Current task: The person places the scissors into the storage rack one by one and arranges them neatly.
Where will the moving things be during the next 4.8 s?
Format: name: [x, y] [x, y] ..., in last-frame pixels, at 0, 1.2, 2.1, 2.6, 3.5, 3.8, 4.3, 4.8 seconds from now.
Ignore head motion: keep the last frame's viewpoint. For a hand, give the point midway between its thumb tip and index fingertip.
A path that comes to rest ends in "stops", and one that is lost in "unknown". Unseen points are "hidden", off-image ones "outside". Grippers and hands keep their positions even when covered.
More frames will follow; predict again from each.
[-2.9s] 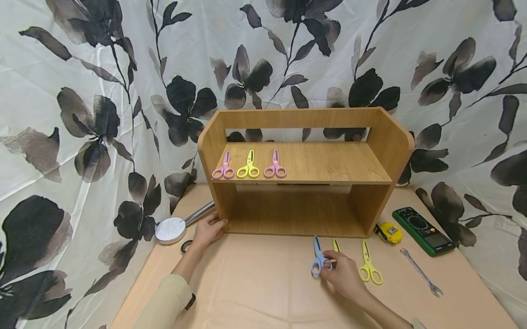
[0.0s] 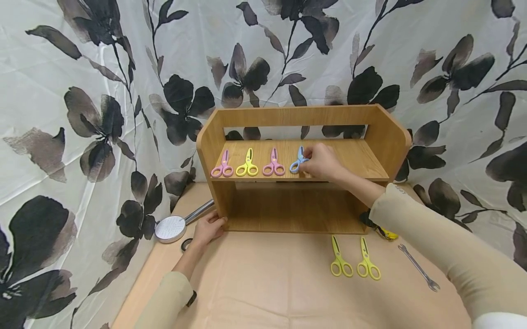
right hand: [301, 163] [304, 167] [332, 189] [342, 234] [340, 264] stops

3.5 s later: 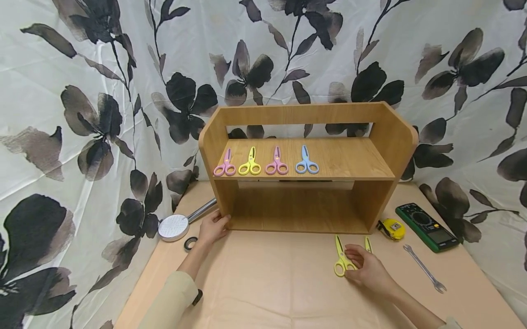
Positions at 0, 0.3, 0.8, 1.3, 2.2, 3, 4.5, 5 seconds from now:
yellow scissors: [342, 258] [342, 258] [341, 257] [341, 256] [343, 252] [343, 226] [334, 158] [332, 160]
right hand: [344, 262] [345, 265] [345, 264] [346, 264] [347, 262] [349, 237] [339, 164] [335, 163]

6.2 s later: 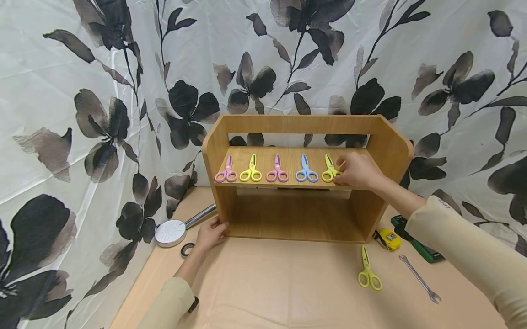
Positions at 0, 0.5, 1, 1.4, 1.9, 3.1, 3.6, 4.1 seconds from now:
right hand: [334, 172] [340, 174] [353, 204] [363, 240] [368, 270] [369, 281] [373, 281] [375, 283]

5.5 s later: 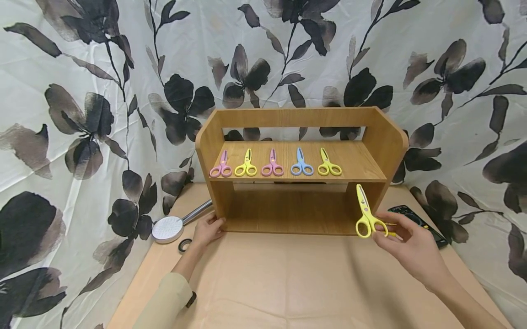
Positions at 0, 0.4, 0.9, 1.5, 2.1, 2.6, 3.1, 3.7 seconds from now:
yellow scissors: [367, 214] [365, 177] [358, 156] [355, 160] stops
left hand: [219, 217] [219, 217] [220, 217] [220, 218] [219, 218] [219, 218] [219, 218] [227, 209]
right hand: [373, 225] [372, 186] [363, 160] [359, 162] [362, 168] [363, 164] [364, 165] [355, 171]

